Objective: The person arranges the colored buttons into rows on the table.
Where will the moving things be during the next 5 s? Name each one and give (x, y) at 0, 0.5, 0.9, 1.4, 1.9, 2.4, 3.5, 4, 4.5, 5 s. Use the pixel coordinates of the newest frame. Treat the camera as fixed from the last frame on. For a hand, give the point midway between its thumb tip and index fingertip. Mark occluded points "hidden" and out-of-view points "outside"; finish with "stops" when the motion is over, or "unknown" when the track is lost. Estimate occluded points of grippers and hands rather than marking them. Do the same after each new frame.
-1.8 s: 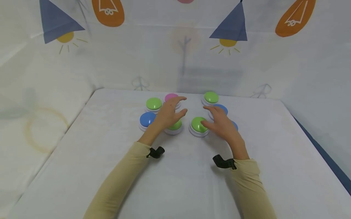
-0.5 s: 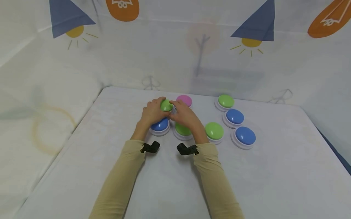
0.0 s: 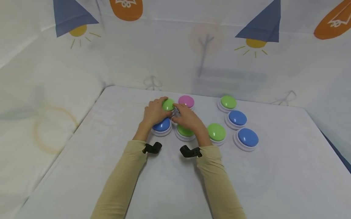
green button with white base: (168, 106) (170, 103) (171, 104) (173, 107) (175, 111) (170, 117) (160, 143) (158, 148) stops
left hand: (170, 104) (171, 102) (173, 103) (176, 106) (177, 110) (172, 117) (161, 145) (158, 150) stops
right hand: (172, 111) (174, 108) (176, 107) (177, 108) (179, 112) (174, 117) (161, 143) (158, 147) stops

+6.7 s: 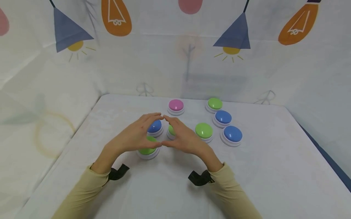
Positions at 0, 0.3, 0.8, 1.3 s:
left hand: (161, 132) (169, 129) (188, 121) (214, 112)
right hand: (161, 130) (170, 127) (188, 118) (212, 110)

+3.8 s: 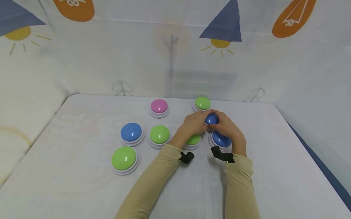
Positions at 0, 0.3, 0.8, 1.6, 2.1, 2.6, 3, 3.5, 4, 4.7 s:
blue button with white base: (212, 120) (211, 120) (209, 118) (205, 114) (202, 113) (190, 118) (176, 126) (165, 136) (159, 156) (158, 165)
left hand: (212, 119) (211, 119) (208, 117) (203, 113) (200, 114) (188, 119) (174, 127) (163, 139) (158, 158) (156, 166)
right hand: (211, 118) (211, 119) (209, 116) (205, 111) (201, 112) (189, 117) (175, 125) (163, 137) (158, 156) (157, 165)

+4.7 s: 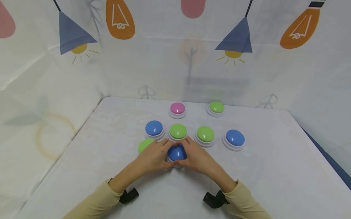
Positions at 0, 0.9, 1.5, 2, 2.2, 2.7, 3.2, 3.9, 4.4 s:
left hand: (175, 156) (175, 157) (175, 157) (175, 157) (175, 157) (176, 153) (174, 139) (175, 121) (177, 112)
right hand: (176, 155) (174, 156) (175, 155) (174, 156) (175, 155) (175, 151) (175, 137) (175, 120) (176, 112)

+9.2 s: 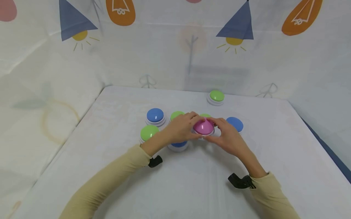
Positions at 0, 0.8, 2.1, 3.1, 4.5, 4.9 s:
pink button with white base: (203, 128) (209, 143) stops
left hand: (204, 129) (210, 145) (211, 147) (214, 142) (224, 93) (219, 93)
right hand: (207, 129) (211, 146) (211, 148) (214, 140) (228, 98) (225, 98)

